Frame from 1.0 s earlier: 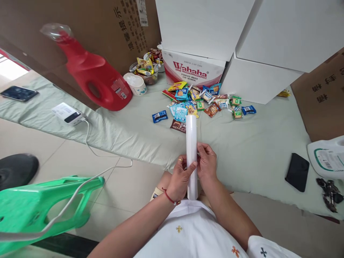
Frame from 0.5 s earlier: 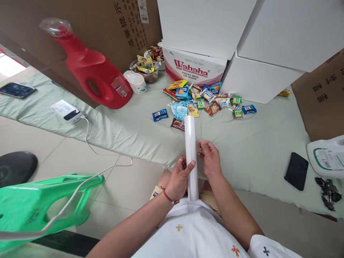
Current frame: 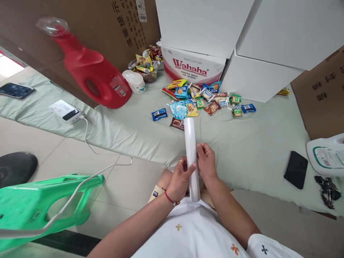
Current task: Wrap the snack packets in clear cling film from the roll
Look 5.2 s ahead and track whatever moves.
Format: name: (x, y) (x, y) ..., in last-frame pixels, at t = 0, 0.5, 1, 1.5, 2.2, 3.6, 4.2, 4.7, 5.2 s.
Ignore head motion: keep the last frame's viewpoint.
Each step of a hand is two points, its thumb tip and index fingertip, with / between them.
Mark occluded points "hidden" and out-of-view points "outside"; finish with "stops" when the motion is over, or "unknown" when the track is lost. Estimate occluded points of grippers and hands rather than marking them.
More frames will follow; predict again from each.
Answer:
cling film roll: (192, 158) (192, 157) (192, 158) (194, 158) (195, 164) (197, 168) (193, 162) (190, 160) (186, 156)
clear cling film sheet: hidden hidden hidden hidden hidden (219, 160) (237, 158) (243, 157) (232, 155)
left hand: (196, 162)/(192, 162) (196, 162)/(192, 160) (197, 163)/(193, 162) (198, 165)/(193, 163) (197, 167)/(197, 164) (204, 161)/(198, 155) (191, 149)/(194, 152) (195, 141)/(192, 144) (193, 139)/(189, 139)
right hand: (197, 144)/(197, 150) (198, 147)/(197, 149) (201, 146)/(200, 151) (200, 150)/(198, 152) (205, 152)/(206, 154) (234, 149)/(234, 154) (286, 138)/(281, 144) (287, 140)/(285, 146) (268, 141)/(267, 149)

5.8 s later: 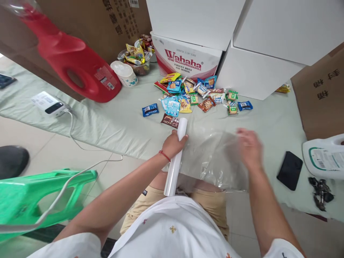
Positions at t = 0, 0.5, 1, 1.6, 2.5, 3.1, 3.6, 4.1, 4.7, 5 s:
cling film roll: (176, 157) (172, 162) (124, 153) (113, 131) (122, 130) stops
clear cling film sheet: (215, 159) (207, 159) (189, 156) (191, 152) (207, 154) (207, 155) (201, 152) (198, 154) (201, 154) (203, 154)
red-brown cookie packet: (206, 105) (206, 105) (206, 105) (206, 105) (206, 105) (206, 108) (169, 90) (169, 103) (168, 117) (204, 111)
dark brown chocolate packet: (170, 121) (170, 121) (170, 121) (170, 121) (170, 121) (170, 121) (170, 121) (170, 121) (182, 120) (189, 119)
yellow snack packet with red logo: (170, 77) (170, 77) (170, 77) (170, 77) (170, 77) (170, 77) (170, 77) (188, 90) (209, 106) (209, 106)
left hand: (186, 135)/(179, 135) (178, 137)/(173, 140) (130, 125)/(123, 128) (133, 112)/(114, 112) (194, 140)/(200, 130) (194, 142)/(200, 132) stops
right hand: (244, 139)/(241, 132) (210, 143)/(211, 132) (212, 143)/(215, 133) (206, 139)/(209, 129) (230, 145)/(233, 136) (210, 111)/(206, 106) (168, 95)/(172, 86) unknown

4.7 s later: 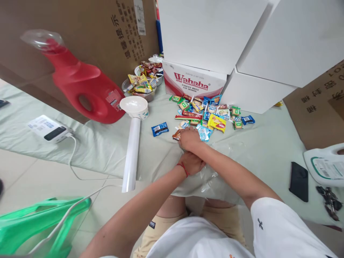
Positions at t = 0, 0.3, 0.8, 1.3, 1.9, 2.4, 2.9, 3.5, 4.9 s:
clear cling film sheet: (216, 171) (219, 172) (224, 179) (226, 177) (229, 175) (232, 174) (239, 180) (233, 182) (231, 171)
red-brown cookie packet: (178, 135) (216, 129) (210, 140) (232, 147) (216, 169) (219, 170) (219, 170) (219, 170) (221, 166)
dark brown chocolate packet: (197, 139) (204, 138) (215, 150) hidden hidden (229, 170) stops
right hand: (178, 142)/(181, 133) (210, 134)/(208, 127) (208, 145)/(214, 137) (234, 155)/(228, 143) (226, 176)/(219, 165) (228, 145)/(224, 136) (241, 168)/(237, 171) (252, 204)/(245, 202) (240, 161)/(235, 159)

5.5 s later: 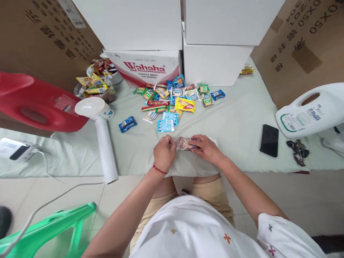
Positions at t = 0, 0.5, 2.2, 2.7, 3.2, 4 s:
clear cling film sheet: (189, 145) (198, 146) (183, 148) (242, 130) (235, 73) (235, 73)
red-brown cookie packet: (185, 144) (195, 145) (184, 148) (242, 130) (235, 73) (235, 73)
dark brown chocolate packet: (189, 145) (198, 146) hidden (246, 131) (236, 73) (236, 73)
clear plastic bowl: (96, 90) (96, 90) (96, 90) (96, 90) (96, 90) (146, 86)
left hand: (176, 142)/(176, 145) (187, 146)/(194, 146) (182, 144)/(188, 138) (154, 158)/(158, 157) (109, 108)/(111, 108) (142, 96)/(146, 96)
right hand: (193, 149)/(187, 143) (210, 141)/(210, 139) (186, 151)/(180, 142) (241, 121)/(247, 126) unknown

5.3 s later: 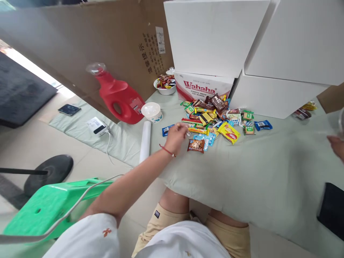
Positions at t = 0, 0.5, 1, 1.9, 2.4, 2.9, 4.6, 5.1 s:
white plastic bowl: (166, 86) (165, 85) (181, 86) (228, 90) (279, 102) (331, 114) hidden (325, 106)
left hand: (194, 131)/(193, 133) (170, 96)/(167, 92) unknown

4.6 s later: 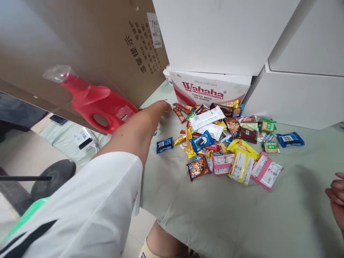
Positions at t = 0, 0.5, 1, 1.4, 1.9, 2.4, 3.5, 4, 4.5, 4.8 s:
cling film roll: (131, 183) (131, 183) (131, 183) (131, 183) (131, 183) (131, 183) (135, 172) (137, 174) (143, 220) (179, 235)
crumpled scrap of clear film: hidden hidden (123, 116) (212, 249) outside outside (283, 226) outside hidden hidden

